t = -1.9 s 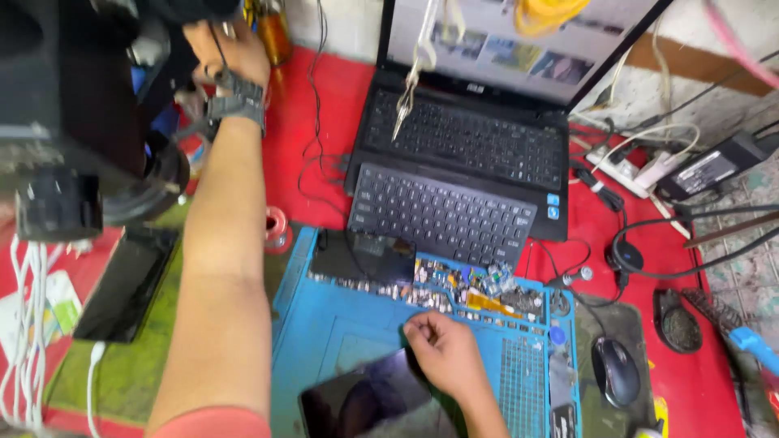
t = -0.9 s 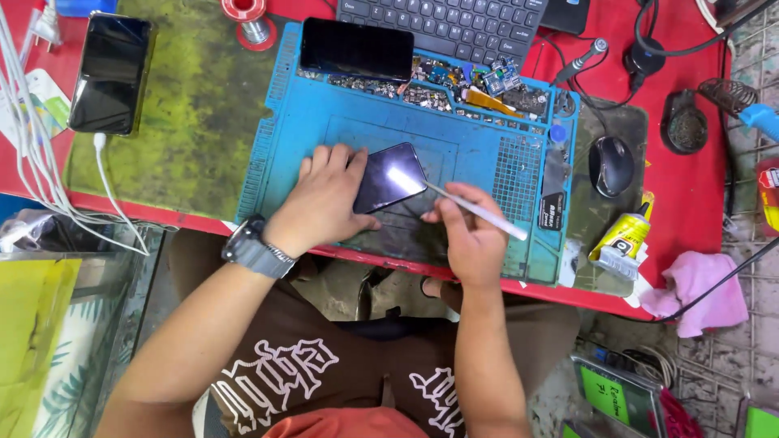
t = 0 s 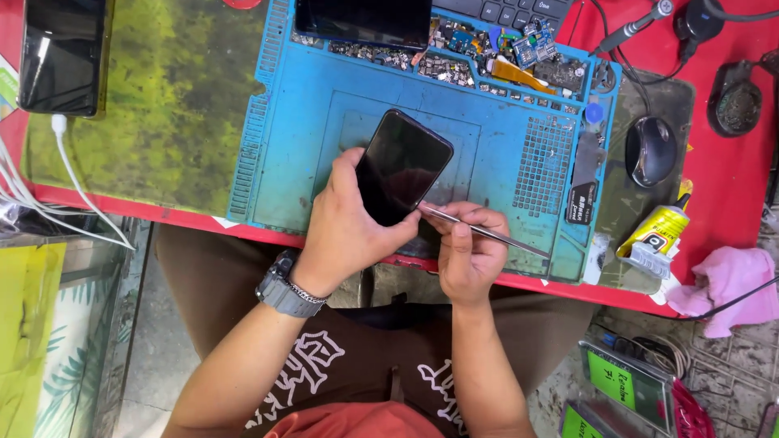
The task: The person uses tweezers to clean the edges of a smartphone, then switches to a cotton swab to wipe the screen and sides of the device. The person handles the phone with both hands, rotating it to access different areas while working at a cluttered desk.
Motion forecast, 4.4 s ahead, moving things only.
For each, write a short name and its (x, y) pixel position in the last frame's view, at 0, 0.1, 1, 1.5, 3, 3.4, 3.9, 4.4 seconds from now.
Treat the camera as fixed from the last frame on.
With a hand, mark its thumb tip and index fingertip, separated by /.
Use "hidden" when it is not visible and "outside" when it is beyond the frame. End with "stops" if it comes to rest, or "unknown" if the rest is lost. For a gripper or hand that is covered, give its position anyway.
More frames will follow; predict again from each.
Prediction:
right hand: (464, 224)/(471, 220) (462, 223)/(469, 219) (462, 222)/(468, 218) (459, 222)/(466, 218) (457, 222)/(464, 220) (453, 222)/(461, 221) stops

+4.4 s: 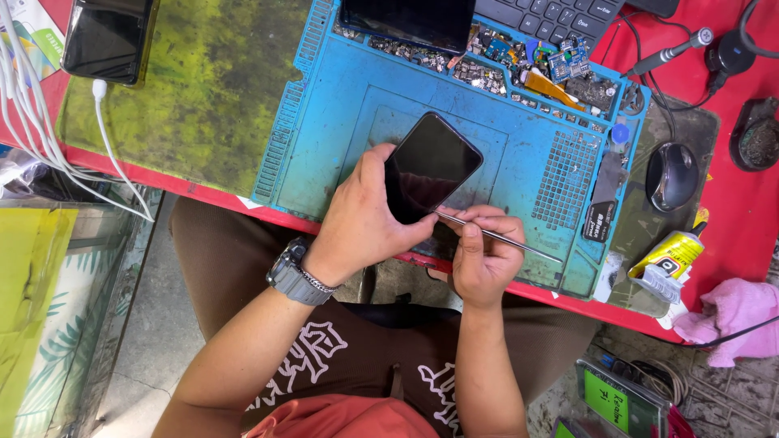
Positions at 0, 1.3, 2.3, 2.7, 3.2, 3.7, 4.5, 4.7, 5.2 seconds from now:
metal tweezers: (498, 236) (490, 239) (491, 240) (492, 239) (493, 238) (494, 238) (496, 239) (496, 240) (480, 223)
left hand: (437, 216)/(393, 147) (421, 193)/(387, 148) (423, 198)/(389, 148) (424, 199)/(390, 149) (423, 199)/(389, 149) (424, 199)/(390, 149) (425, 201)/(392, 150) (425, 201)/(391, 150) (428, 213)/(394, 149)
right hand: (474, 223)/(481, 225) (459, 225)/(472, 226) (464, 224)/(473, 226) (466, 224)/(475, 226) (465, 224)/(474, 227) (468, 226)/(477, 228) (466, 224)/(474, 228) (469, 225)/(478, 227) (451, 223)/(451, 210)

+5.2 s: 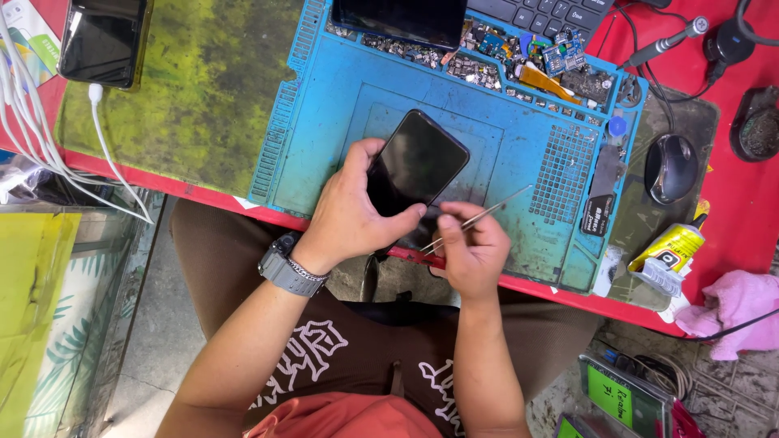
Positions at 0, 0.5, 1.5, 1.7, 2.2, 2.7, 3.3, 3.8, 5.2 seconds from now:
black smartphone with dark blue edges: (408, 179) (415, 202) (430, 241) (431, 243) (427, 244) (426, 243) (438, 254) (437, 250) (426, 246)
metal tweezers: (476, 219) (479, 248) (490, 277) (492, 282) (487, 285) (508, 270) (505, 273) (505, 268) (497, 250)
left hand: (423, 210)/(388, 147) (428, 201)/(419, 176) (424, 250)/(430, 230) (422, 257)/(433, 233) (420, 266)/(422, 239) (430, 253)/(416, 210) (438, 285)/(405, 229) (437, 281)/(405, 227) (425, 258)/(410, 221)
right hand: (447, 220)/(447, 207) (439, 247)/(442, 231) (431, 281)/(447, 261) (431, 286)/(449, 266) (426, 291)/(443, 271) (468, 279)/(472, 262) (471, 281)/(477, 278) (472, 269)/(474, 281) (487, 237)/(463, 275)

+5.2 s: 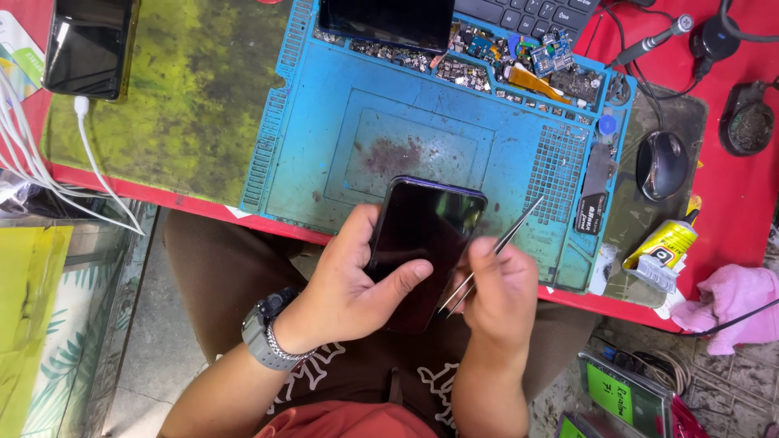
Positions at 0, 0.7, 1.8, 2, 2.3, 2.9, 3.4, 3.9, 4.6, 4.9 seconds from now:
black smartphone with dark blue edges: (421, 252) (414, 190) (476, 84) (462, 103) (457, 95) (452, 106) (472, 110) stops
metal tweezers: (492, 254) (558, 201) stops
left hand: (420, 264)/(404, 227) (398, 184)/(389, 155) (489, 63)/(492, 38) (482, 67)/(486, 42) (464, 51)/(467, 43) (465, 64)/(469, 41) (481, 99)/(501, 56) stops
right hand: (482, 241)/(459, 279) (449, 229)/(456, 221) (547, 128)/(553, 121) (506, 60)/(498, 64) (520, 69)/(498, 83) (500, 91)/(503, 76) (511, 96)/(516, 90) (510, 93)/(514, 87) (519, 90)/(514, 89) (518, 86)/(512, 86)

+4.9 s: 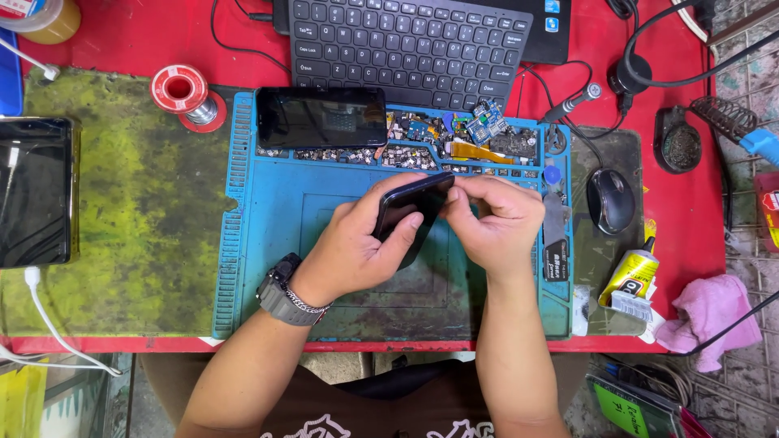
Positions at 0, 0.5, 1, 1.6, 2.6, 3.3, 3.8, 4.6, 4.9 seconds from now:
black smartphone with dark blue edges: (411, 217) (411, 218) (409, 216) (405, 215) (390, 263) (386, 214) (403, 221) (396, 224) (397, 229)
left hand: (414, 213)/(423, 177) (414, 213)/(423, 177) (412, 212)/(421, 173) (407, 209)/(415, 171) (396, 218)/(408, 223) (375, 160)/(377, 146) (395, 187)/(389, 145) (390, 196)/(386, 151) (403, 198)/(400, 169)
right hand: (451, 184)/(446, 185) (454, 186)/(444, 186) (451, 185)/(447, 183) (448, 183)/(449, 184) (427, 240)/(422, 246) (463, 199)/(450, 204) (265, 412)/(261, 426) (257, 341)/(249, 340) (312, 417)/(303, 419)

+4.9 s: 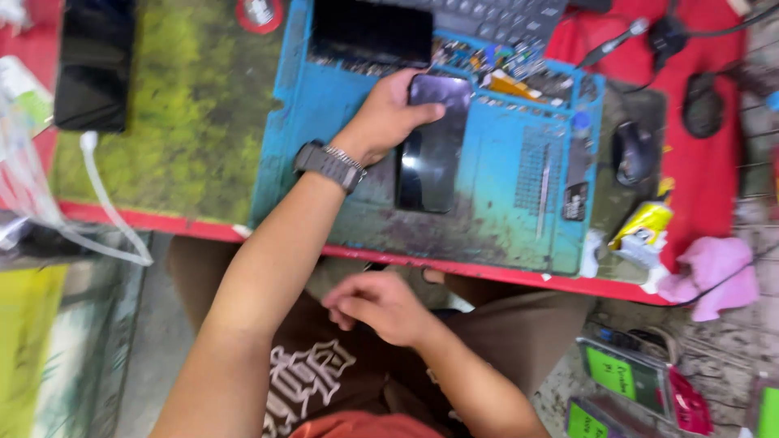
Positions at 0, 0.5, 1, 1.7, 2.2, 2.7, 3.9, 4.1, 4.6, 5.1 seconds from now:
black smartphone with dark blue edges: (433, 144) (427, 95) (441, 102) (440, 104) (440, 105) (440, 107) (439, 99) (440, 94) (432, 92) (434, 104)
left hand: (445, 111)/(445, 84) (439, 76)/(435, 70) (444, 95)/(443, 85) (445, 94)/(442, 92) (445, 93)/(441, 94) (444, 97)/(441, 95) (443, 91)/(438, 89) (441, 93)/(439, 89) (431, 88)/(430, 76) (438, 96)/(436, 83)
right hand: (338, 302)/(328, 306) (450, 125)/(448, 113) (459, 127)/(465, 113) (466, 121)/(463, 114) (465, 123)/(463, 115) (464, 124)/(462, 115) (464, 117)/(462, 117) (467, 118)/(463, 119) (470, 119)/(467, 113) (466, 122)/(463, 124)

